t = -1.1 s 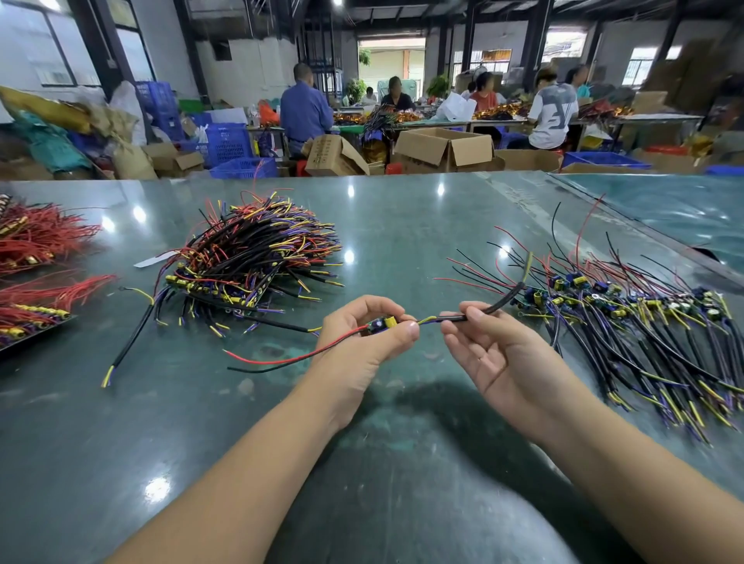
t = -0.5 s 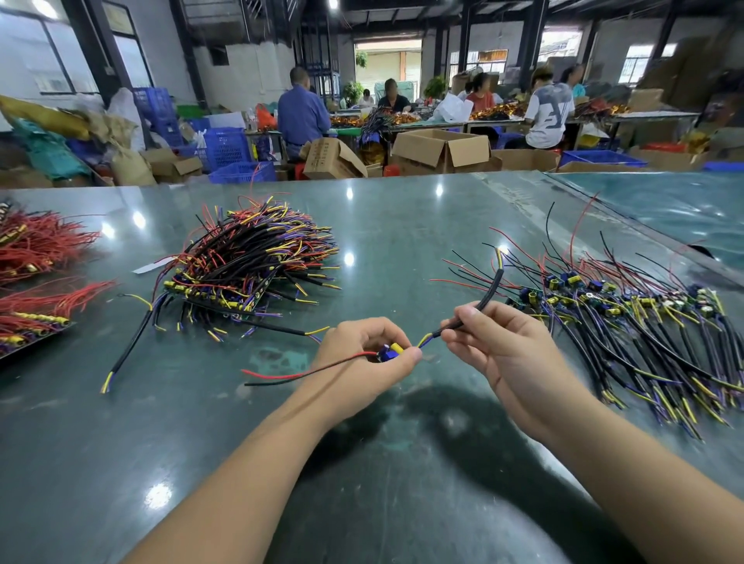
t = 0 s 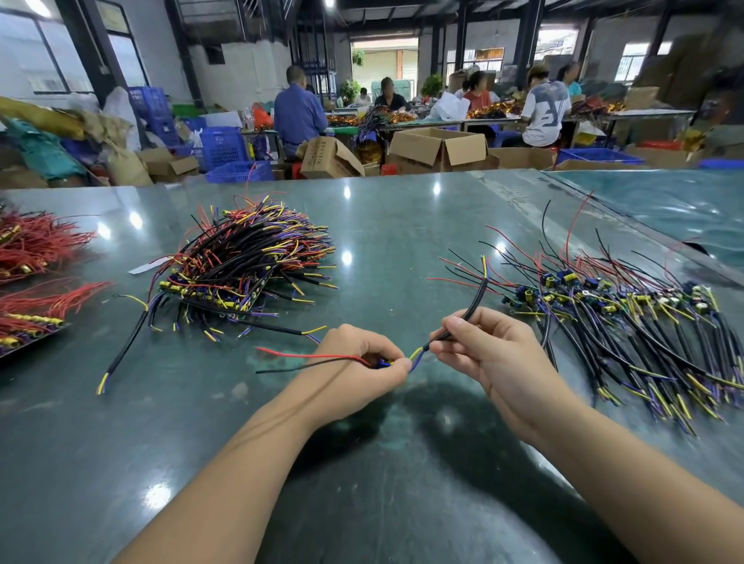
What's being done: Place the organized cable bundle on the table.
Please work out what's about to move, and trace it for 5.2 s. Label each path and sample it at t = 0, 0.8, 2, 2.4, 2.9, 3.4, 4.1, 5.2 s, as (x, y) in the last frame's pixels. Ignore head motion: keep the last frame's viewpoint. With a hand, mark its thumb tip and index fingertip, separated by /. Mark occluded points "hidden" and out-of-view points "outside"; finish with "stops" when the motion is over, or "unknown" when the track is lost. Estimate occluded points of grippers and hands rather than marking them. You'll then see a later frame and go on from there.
cable assembly with small circuit board: (401, 362) (406, 346) (395, 332) (398, 327) (398, 323) (395, 335) (394, 337) (592, 292)
left hand: (407, 362)/(404, 377) (417, 351)/(418, 353) (391, 334)/(405, 330) (394, 332)/(405, 327) (388, 331)/(401, 322) (390, 340)/(402, 332) (394, 328)/(395, 306) (389, 317)/(389, 297)
right hand: (448, 320)/(447, 324) (461, 308)/(458, 314) (495, 282)/(491, 275) (495, 283)/(516, 278) (511, 268)/(524, 278) (425, 347)/(429, 272) (401, 337)/(418, 347) (563, 295)/(572, 282)

